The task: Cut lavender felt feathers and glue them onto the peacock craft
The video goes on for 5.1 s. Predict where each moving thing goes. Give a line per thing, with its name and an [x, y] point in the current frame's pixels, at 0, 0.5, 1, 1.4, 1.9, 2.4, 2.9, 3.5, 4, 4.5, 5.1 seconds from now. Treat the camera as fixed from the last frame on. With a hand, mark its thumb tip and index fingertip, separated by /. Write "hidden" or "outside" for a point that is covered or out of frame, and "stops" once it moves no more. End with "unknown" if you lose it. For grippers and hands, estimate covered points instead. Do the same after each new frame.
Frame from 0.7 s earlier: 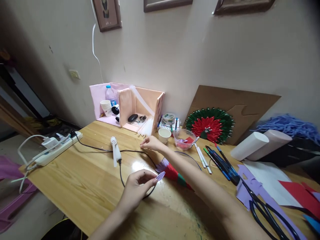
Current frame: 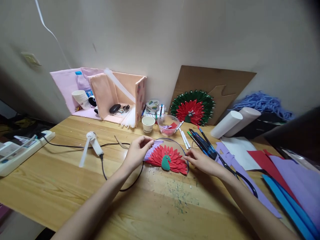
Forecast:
felt peacock craft: [167, 157] [166, 158] [164, 157] [164, 156] [175, 187] [174, 191] stops
lavender felt feather: [156, 142] [163, 152] [140, 151] [140, 147] [153, 154] [158, 163] [163, 169] [165, 172] stops
left hand: [155, 142]/[155, 143] [159, 148]/[158, 149] [139, 149]/[138, 150] [139, 147]/[138, 147] [152, 153]/[150, 153] [158, 159]/[156, 161] [162, 163]/[162, 165] [164, 166]/[164, 167] [165, 166]/[166, 169] stops
right hand: [183, 155]/[185, 156] [181, 157]/[186, 155] [176, 153]/[184, 154] [178, 149]/[181, 150] [190, 166]/[189, 167] [167, 175]/[166, 174] [168, 178]/[169, 178] [169, 178]/[170, 179] [169, 178]/[170, 179] [169, 178]/[170, 179] [168, 177]/[168, 175]

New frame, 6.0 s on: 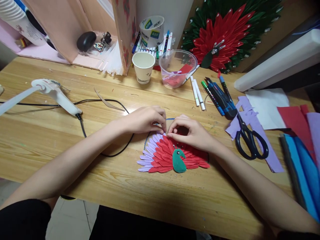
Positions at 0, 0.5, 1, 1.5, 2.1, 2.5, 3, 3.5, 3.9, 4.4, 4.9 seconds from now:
white hot glue gun: [56, 95] [56, 95] [56, 95] [56, 95] [56, 95] [56, 95] [56, 95] [56, 95] [56, 95] [53, 101] [27, 95]
left hand: [164, 132]/[165, 133] [165, 133]/[166, 134] [164, 134]/[165, 135] [164, 135]/[165, 136] [164, 135]/[164, 136] [165, 135]/[165, 135] [166, 133]/[166, 133] [161, 127]/[161, 128] [155, 120]/[155, 124] [74, 113]/[70, 116] [49, 113]/[60, 116]
right hand: [169, 135]/[169, 136] [170, 133]/[171, 134] [170, 132]/[171, 133] [170, 132]/[172, 133] [171, 130]/[172, 132] [171, 130]/[172, 133] [171, 131]/[172, 133] [168, 131]/[165, 134] [170, 129]/[165, 130] [171, 118]/[173, 114] [95, 111]/[96, 111]

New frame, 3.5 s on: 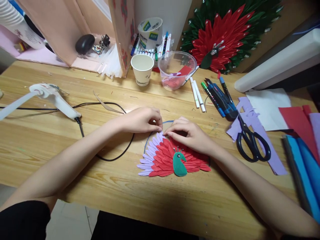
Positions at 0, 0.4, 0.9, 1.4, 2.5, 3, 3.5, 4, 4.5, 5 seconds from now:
white hot glue gun: [55, 99] [55, 99] [46, 106] [14, 101] [24, 99] [21, 98] outside outside [37, 88] [33, 81]
thin wooden stick: [105, 105] [105, 105] [105, 105] [101, 107] [174, 58] [206, 52] [179, 57] [144, 63] [129, 66] [132, 77]
left hand: [161, 130]/[161, 130] [155, 124]/[155, 127] [73, 118]/[70, 120] [48, 118]/[59, 120] [55, 122]/[66, 120] [53, 120]/[62, 119] [34, 118]/[47, 121] [35, 124]/[52, 118] [60, 123]/[76, 124] [58, 114]/[74, 116]
right hand: [168, 135]/[165, 137] [170, 133]/[165, 133] [171, 120]/[173, 116] [94, 116]/[95, 115] [167, 54]/[172, 60] [211, 46]/[211, 58] unknown

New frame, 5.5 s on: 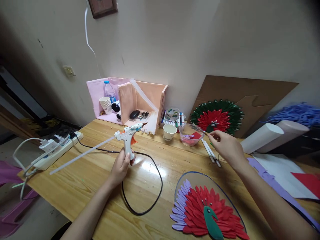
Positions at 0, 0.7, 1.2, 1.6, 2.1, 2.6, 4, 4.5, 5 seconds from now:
thin wooden stick: [203, 131] [164, 132] hidden hidden hidden hidden hidden hidden hidden
right hand: [208, 135]/[208, 137] [158, 136]/[158, 131] [180, 120]/[178, 122] [178, 147]/[178, 149] [169, 168]/[164, 153] [158, 161]/[156, 147] [155, 147]/[158, 146] [152, 154]/[154, 146] [137, 142]/[136, 143]

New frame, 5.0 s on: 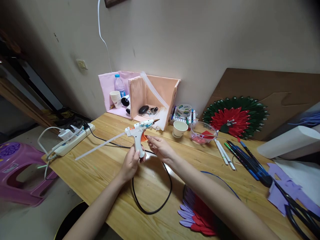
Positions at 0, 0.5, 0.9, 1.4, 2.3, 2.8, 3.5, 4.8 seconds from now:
left hand: [140, 149]/[144, 151] [143, 151]/[144, 152] [142, 150]/[141, 149] [143, 150]/[142, 152] [143, 148]/[142, 150] [141, 147]/[136, 148] [137, 147]/[132, 149] [141, 148]/[135, 150]
right hand: [148, 137]/[146, 138] [144, 142]/[145, 147] [142, 141]/[144, 143] [161, 133]/[162, 134] [155, 148]/[157, 147] [138, 137]/[141, 137] [149, 133]/[147, 131] [146, 137]/[144, 136]

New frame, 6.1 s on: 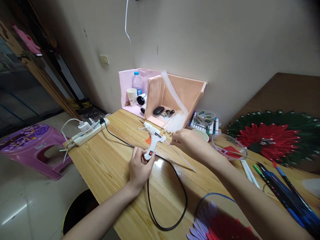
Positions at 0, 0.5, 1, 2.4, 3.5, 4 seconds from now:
white hot glue gun: [154, 137] [154, 137] [160, 138] [162, 139] [148, 133] [139, 131]
left hand: [153, 154]/[148, 155] [153, 154]/[148, 156] [157, 156]/[151, 156] [159, 156]/[152, 155] [149, 147]/[141, 148] [143, 143]/[135, 144]
right hand: [169, 142]/[171, 143] [178, 129]/[177, 123] [204, 138]/[197, 133] [180, 153]/[175, 154] [208, 162]/[208, 169] [204, 165]/[197, 163]

